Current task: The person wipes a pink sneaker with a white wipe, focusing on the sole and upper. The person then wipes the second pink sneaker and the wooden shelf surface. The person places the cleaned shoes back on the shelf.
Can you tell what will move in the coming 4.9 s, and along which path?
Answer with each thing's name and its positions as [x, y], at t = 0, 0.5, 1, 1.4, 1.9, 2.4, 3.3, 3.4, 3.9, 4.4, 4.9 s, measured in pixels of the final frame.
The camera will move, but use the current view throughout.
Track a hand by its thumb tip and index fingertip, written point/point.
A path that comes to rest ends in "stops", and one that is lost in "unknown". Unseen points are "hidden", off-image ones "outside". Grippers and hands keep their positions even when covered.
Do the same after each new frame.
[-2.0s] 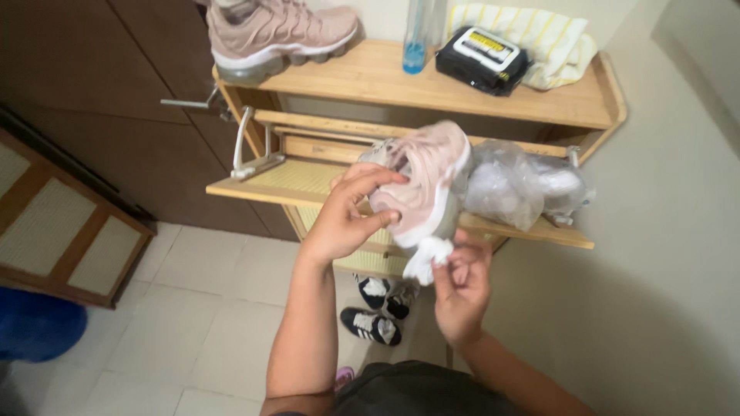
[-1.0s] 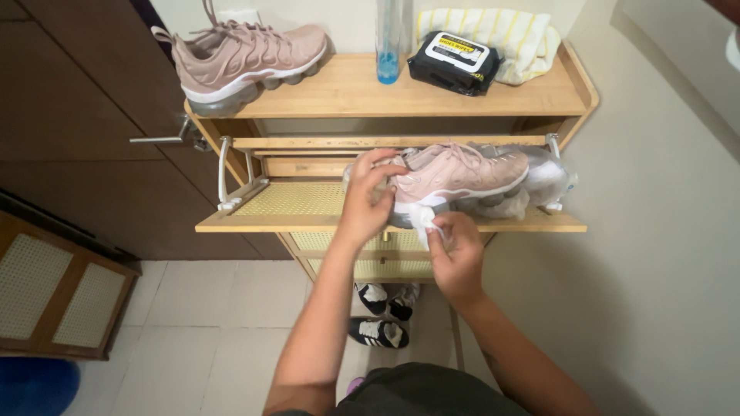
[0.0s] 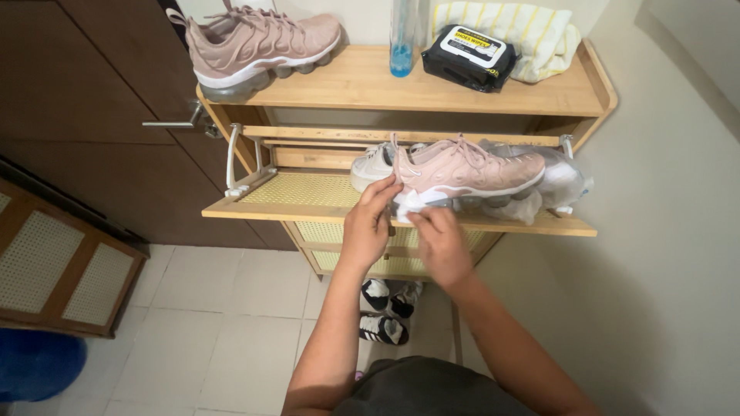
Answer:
white wipe: [409, 205] [407, 191] [426, 188] [408, 199] [389, 184] [393, 182] [418, 231] [415, 225] [485, 194] [504, 190] [517, 187]
left hand: [381, 213]/[400, 185] [383, 210]/[395, 182] [386, 225]/[396, 206] [413, 211]/[397, 200] [389, 188]/[385, 186] [390, 187]/[388, 185] [394, 224]/[401, 223] [383, 217]/[391, 223] [433, 225]/[432, 208] [427, 219]/[429, 197] [449, 215]/[450, 158]
right hand: [421, 225]/[413, 213] [416, 216]/[406, 202] [436, 209]/[430, 196] [433, 183]/[423, 170] [417, 177]/[416, 162] [419, 178]/[417, 166] [433, 230]/[434, 224] [441, 225]/[440, 220] [491, 194]/[502, 187] [491, 210]/[485, 193] [510, 203]/[508, 188]

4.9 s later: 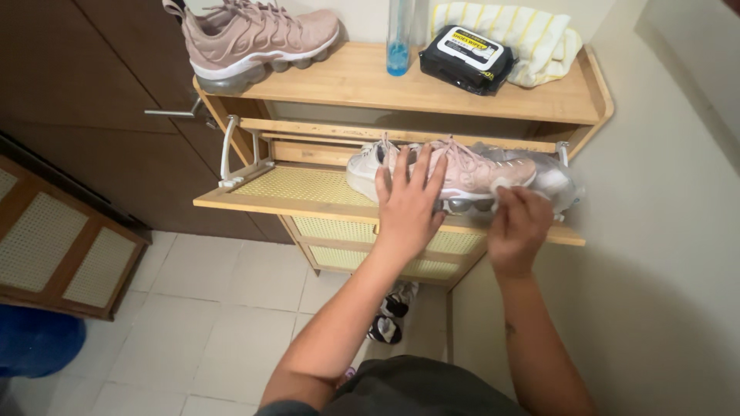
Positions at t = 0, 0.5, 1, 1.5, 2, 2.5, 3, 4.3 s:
pink sneaker: [458, 176] [444, 175] [426, 182] [422, 180] [418, 178] [418, 180] [420, 183] [435, 173]
white wipe: [509, 190] [487, 193] [464, 203] [480, 205] [438, 194] [463, 203] [487, 200] [515, 218]
left hand: [440, 216]/[442, 158] [420, 207]/[433, 147] [409, 224]/[410, 160] [424, 252]/[417, 215] [425, 254]/[418, 215] [430, 254]/[420, 216] [430, 251]/[418, 212] [453, 253]/[476, 230]
right hand: [501, 206]/[500, 191] [482, 210]/[488, 194] [463, 225]/[463, 208] [478, 235]/[468, 209] [432, 220]/[422, 206] [463, 236]/[449, 217] [479, 219]/[480, 208] [510, 232]/[526, 218]

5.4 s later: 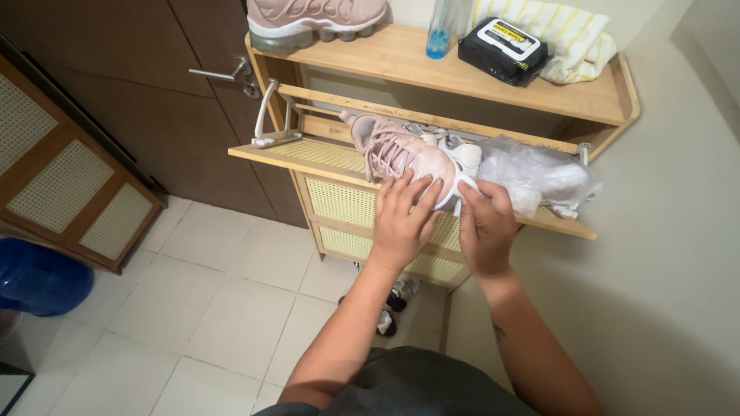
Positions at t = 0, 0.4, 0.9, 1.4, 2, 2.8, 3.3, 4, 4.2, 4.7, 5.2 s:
white wipe: [464, 188] [450, 207] [458, 205] [453, 204] [465, 193] [442, 189] [419, 200] [437, 198] [426, 201] [432, 197] [438, 185]
left hand: [438, 212]/[438, 182] [442, 208]/[436, 176] [445, 209]/[436, 177] [443, 212]/[437, 177] [442, 210]/[435, 178] [406, 216]/[407, 186] [410, 215]/[406, 184] [411, 216]/[407, 185] [411, 217]/[407, 185] [413, 217]/[412, 185] [412, 219]/[412, 193]
right hand: [465, 199]/[461, 186] [452, 229]/[440, 207] [461, 224]/[448, 205] [456, 226]/[443, 208] [468, 210]/[454, 190] [450, 193]/[439, 176] [427, 222]/[409, 205] [443, 215]/[427, 192] [435, 225]/[415, 203] [437, 212]/[421, 193] [443, 193]/[434, 175]

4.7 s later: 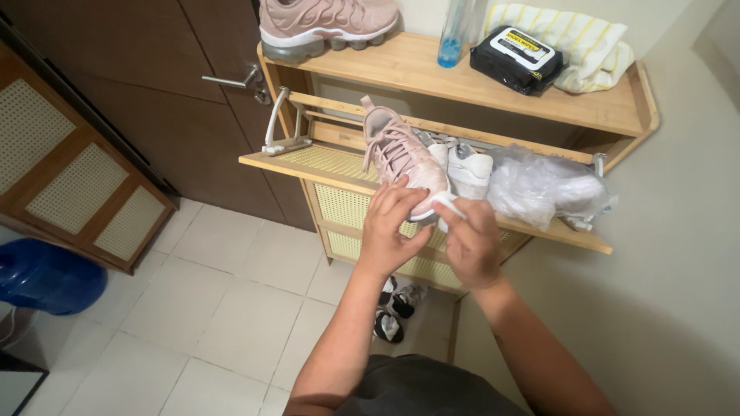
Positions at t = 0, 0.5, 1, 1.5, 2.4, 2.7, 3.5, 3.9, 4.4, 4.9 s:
pink sneaker: [406, 162] [406, 162] [405, 162] [389, 158] [376, 156] [371, 155] [366, 152] [374, 154] stops
white wipe: [446, 207] [453, 195] [442, 207] [416, 210] [379, 197] [342, 208] [370, 190] [381, 183] [388, 179] [408, 153]
left hand: [427, 226]/[426, 195] [426, 229]/[426, 202] [419, 232]/[419, 206] [390, 223]/[383, 202] [355, 227]/[337, 197] [333, 226]/[314, 199] [329, 226]/[312, 197] stops
right hand: [451, 223]/[435, 203] [457, 203]/[448, 185] [448, 221]/[434, 203] [425, 220]/[413, 203] [390, 203]/[369, 183] [357, 218]/[335, 203] [378, 202]/[362, 183] [389, 190]/[375, 171] [399, 189]/[380, 171] [415, 158]/[401, 138]

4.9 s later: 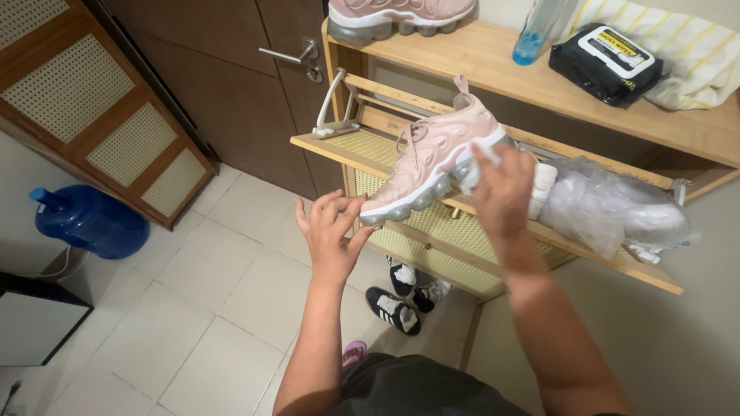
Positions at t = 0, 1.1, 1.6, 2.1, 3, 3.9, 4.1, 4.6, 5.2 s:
pink sneaker: [437, 159] [438, 157] [434, 161] [432, 159] [438, 165] [451, 170] [456, 174] [463, 178] [469, 175]
white wipe: [478, 162] [397, 207] [474, 152] [468, 155] [484, 144] [533, 148] [520, 154] [484, 175] [505, 206]
left hand: [377, 228]/[365, 199] [377, 228]/[364, 197] [374, 230]/[364, 201] [376, 231]/[365, 201] [377, 233]/[371, 205] [384, 240]/[384, 214] [400, 244]/[404, 219] [423, 254]/[440, 240] [444, 260]/[472, 241]
right hand: [484, 168]/[473, 145] [405, 224]/[391, 212] [489, 156]/[480, 137] [483, 154]/[473, 141] [494, 151]/[485, 136] [543, 147]/[547, 137] [509, 154]/[518, 146] [483, 185]/[481, 177] [509, 210]/[506, 205]

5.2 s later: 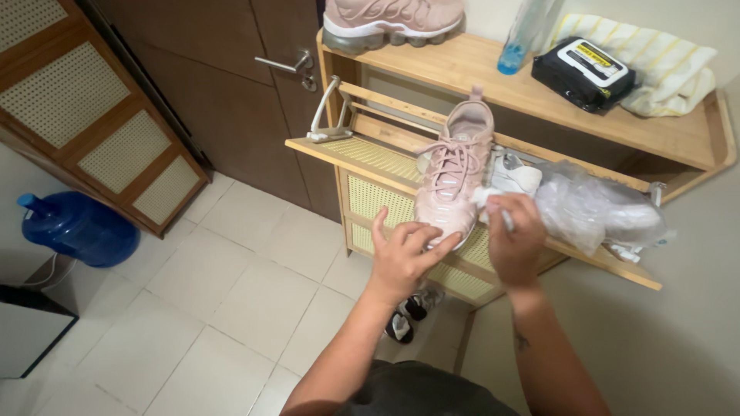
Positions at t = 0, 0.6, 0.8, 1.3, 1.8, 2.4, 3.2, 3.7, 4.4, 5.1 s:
pink sneaker: [456, 173] [492, 179] [500, 180] [512, 181] [519, 185] [510, 176] [503, 175] [482, 175] [471, 172] [468, 166]
white wipe: [489, 202] [539, 215] [566, 218] [623, 243] [618, 210] [587, 245] [513, 225] [470, 207] hidden hidden
left hand: [432, 255]/[459, 235] [520, 268]/[536, 258] [551, 262]/[567, 249] [583, 252]/[603, 234] [483, 166]/[488, 139] [455, 156]/[458, 127] [467, 158]/[466, 149] [448, 155]/[447, 152] [415, 198]/[405, 159] [414, 189]/[398, 141]
right hand: [492, 206]/[490, 202] [542, 218]/[545, 210] [578, 225]/[582, 220] [619, 236]/[627, 233] [619, 212]/[629, 208] [579, 240]/[591, 243] [510, 227]/[514, 222] [468, 207]/[476, 196] [445, 190]/[447, 179] [446, 192]/[444, 182]

